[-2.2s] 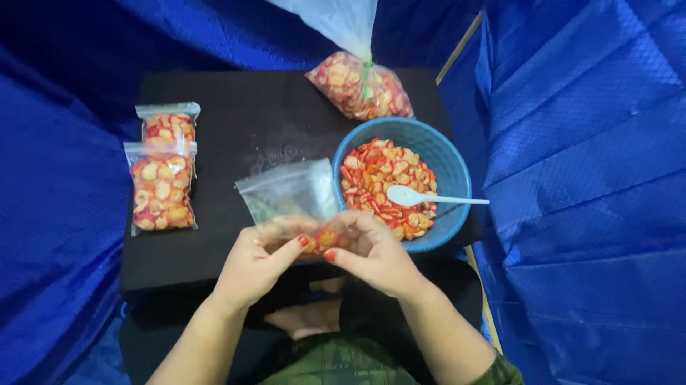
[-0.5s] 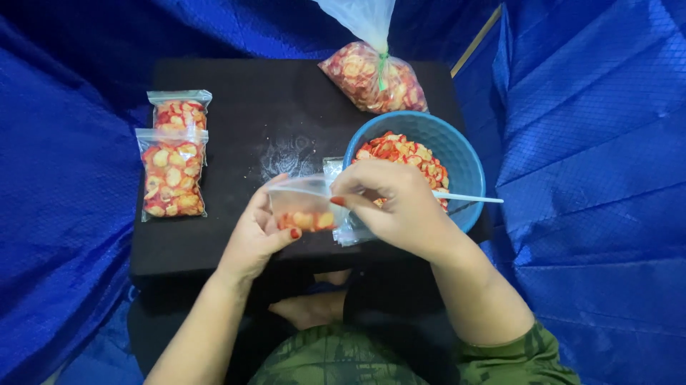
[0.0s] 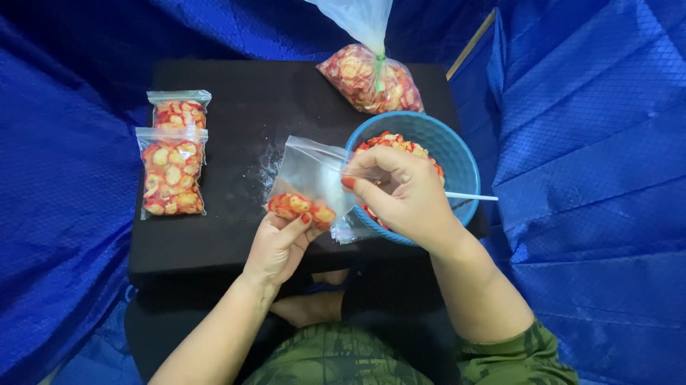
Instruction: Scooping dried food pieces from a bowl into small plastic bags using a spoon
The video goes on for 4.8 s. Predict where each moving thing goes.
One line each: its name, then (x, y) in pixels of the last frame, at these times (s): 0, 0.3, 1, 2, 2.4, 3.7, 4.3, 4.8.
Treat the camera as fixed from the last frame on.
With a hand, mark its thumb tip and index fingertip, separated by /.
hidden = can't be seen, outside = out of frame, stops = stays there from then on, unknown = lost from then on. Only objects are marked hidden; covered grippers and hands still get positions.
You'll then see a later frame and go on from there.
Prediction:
small clear zip bag with dried food pieces: (309, 184) (305, 188) (300, 195) (303, 200) (305, 201) (313, 183) (313, 209) (326, 197)
white plastic spoon: (450, 195) (450, 195) (450, 195) (450, 195) (450, 195) (450, 195) (450, 195) (433, 200)
left hand: (308, 216)/(308, 206) (312, 217)/(305, 207) (325, 230)/(314, 209) (305, 223)/(311, 210) (319, 230)/(317, 209) (292, 206)/(296, 189) (350, 229)/(291, 165) (350, 219)/(320, 163)
right hand: (350, 181)/(344, 176) (342, 183)/(337, 181) (332, 190)/(329, 189) (336, 196)/(334, 195) (339, 198)/(338, 198) (347, 191)/(353, 195) (333, 209)/(325, 216) (442, 213)/(436, 201)

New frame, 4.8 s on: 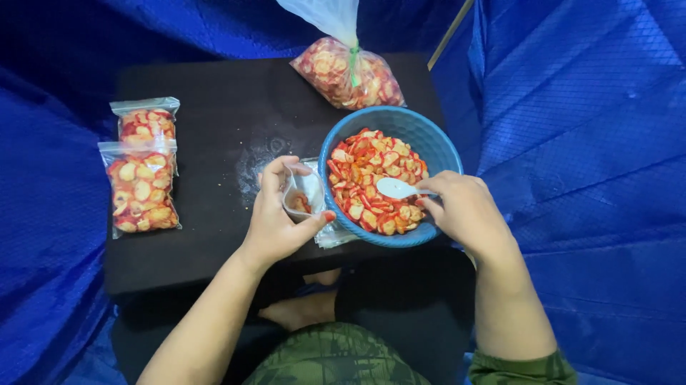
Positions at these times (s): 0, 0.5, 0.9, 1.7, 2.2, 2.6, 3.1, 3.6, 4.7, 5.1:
white plastic spoon: (413, 190) (401, 193) (383, 203) (351, 160) (337, 174) (332, 175) (387, 180) (363, 186) (365, 168) (374, 189)
left hand: (331, 216)/(294, 161) (335, 220)/(297, 158) (336, 223)/(302, 162) (342, 225)/(307, 160) (344, 230)/(314, 164) (340, 231)/(319, 168) (338, 233)/(313, 162) stops
right hand: (425, 201)/(419, 190) (421, 198)/(405, 196) (401, 210)/(388, 204) (383, 168)/(364, 162) (345, 166)/(341, 172) (349, 173)/(337, 178) (407, 182)/(400, 182) (383, 175)/(385, 186) (397, 173)/(380, 171) (388, 186)/(388, 189)

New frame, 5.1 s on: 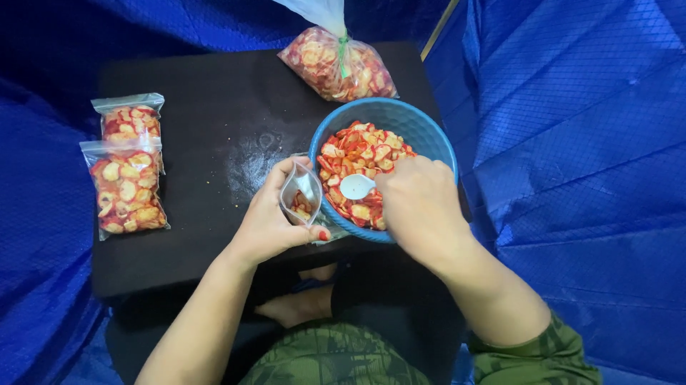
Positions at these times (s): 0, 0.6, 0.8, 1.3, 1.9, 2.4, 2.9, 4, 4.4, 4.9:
small clear zip bag with dried food pieces: (300, 197) (294, 196) (282, 199) (273, 212) (281, 197) (288, 189) (287, 188) (289, 190) (280, 189) (293, 200)
white plastic spoon: (368, 185) (369, 197) (381, 181) (313, 147) (372, 164) (385, 195) (396, 199) (320, 172) (381, 182) (383, 186)
left hand: (334, 236)/(307, 159) (327, 237)/(306, 158) (292, 228)/(289, 153) (267, 241)/(300, 166) (283, 223)/(281, 147) (326, 230)/(296, 151) (322, 228)/(295, 153) (325, 224)/(297, 153) (313, 208)/(283, 149) (346, 255)/(265, 154)
right hand: (384, 182)/(385, 185) (391, 196)/(383, 196) (405, 186)/(391, 181) (348, 134)/(328, 142) (397, 162)/(386, 166) (402, 188)/(397, 194) (419, 198)/(408, 196) (364, 157)/(348, 159) (407, 180)/(396, 181) (300, 244)/(309, 195)

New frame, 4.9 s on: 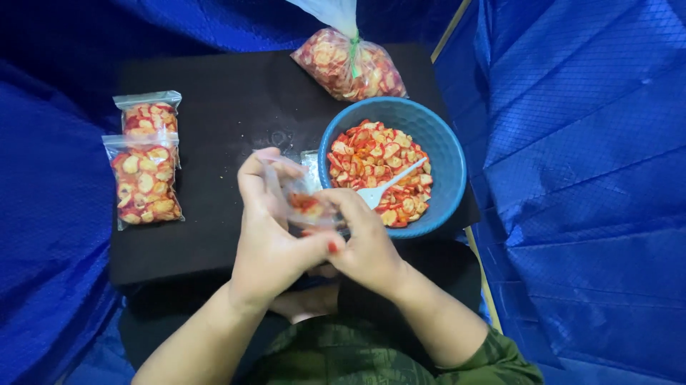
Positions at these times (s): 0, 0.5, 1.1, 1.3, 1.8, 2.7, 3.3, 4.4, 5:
small clear zip bag with dried food pieces: (300, 199) (326, 209) (326, 190) (324, 196) (320, 194) (347, 195) (332, 224) (326, 217) (311, 207)
left hand: (351, 252)/(274, 154) (321, 241)/(318, 212) (325, 244)/(324, 214) (325, 242)/(323, 208) (316, 236)/(312, 209) (323, 235)/(310, 200) (316, 239)/(317, 212) (293, 224)/(300, 196) (335, 230)/(303, 165)
right hand: (307, 242)/(316, 195) (331, 240)/(329, 215) (329, 244)/(325, 217) (328, 248)/(321, 209) (343, 224)/(342, 216) (343, 228)/(353, 221) (396, 194)/(360, 193) (365, 204)/(341, 194) (332, 203)/(311, 187)

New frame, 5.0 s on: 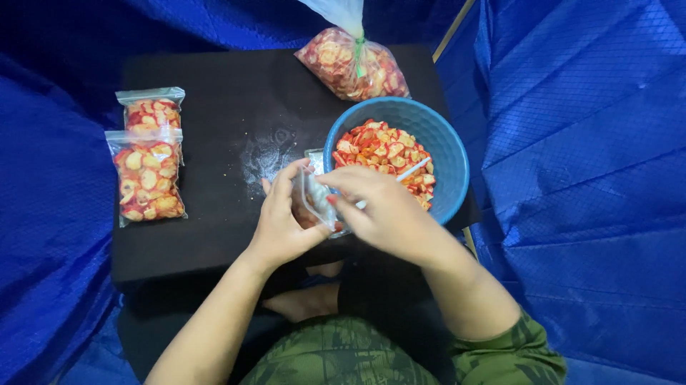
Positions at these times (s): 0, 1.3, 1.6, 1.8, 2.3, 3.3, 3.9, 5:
small clear zip bag with dried food pieces: (315, 203) (315, 193) (318, 194) (321, 195) (324, 196) (320, 198) (321, 196) (308, 191)
white plastic spoon: (407, 172) hidden (416, 193) (418, 177) (445, 137) (451, 199) (427, 178) (389, 155)
left hand: (338, 227)/(307, 161) (344, 233)/(312, 161) (355, 220)/(319, 163) (356, 220)/(322, 165) (357, 222)/(321, 167) (351, 250)/(320, 160) (349, 243)/(325, 163) (314, 222)/(313, 159)
right hand: (337, 199)/(316, 183) (438, 210)/(445, 211) (414, 196)/(417, 201) (425, 186)/(426, 188) (453, 156)/(447, 149) (469, 212)/(455, 211) (450, 196)/(435, 192) (415, 191)/(396, 161)

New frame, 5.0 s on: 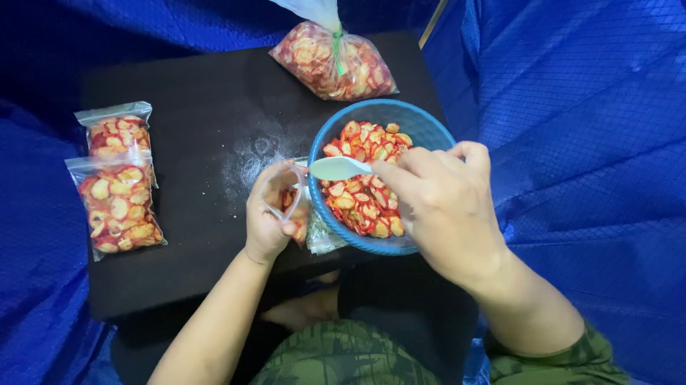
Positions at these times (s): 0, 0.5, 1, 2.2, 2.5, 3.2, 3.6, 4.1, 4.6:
white plastic spoon: (357, 168) (375, 191) (374, 208) (376, 177) (377, 193) (364, 186) (313, 153) (371, 185) (365, 193)
left hand: (296, 233)/(291, 164) (277, 235)/(284, 154) (278, 237)/(285, 152) (291, 229)/(285, 156) (290, 236)/(283, 150) (292, 237)/(285, 152) (289, 231)/(285, 164) (287, 231)/(278, 149) (292, 232)/(277, 148)
right hand: (397, 193)/(374, 163) (397, 198)/(386, 191) (396, 213)/(384, 209) (404, 194)/(389, 175) (399, 199)/(387, 193) (396, 189)/(377, 186) (353, 169)/(332, 148) (397, 195)/(383, 188) (388, 193)/(379, 193)

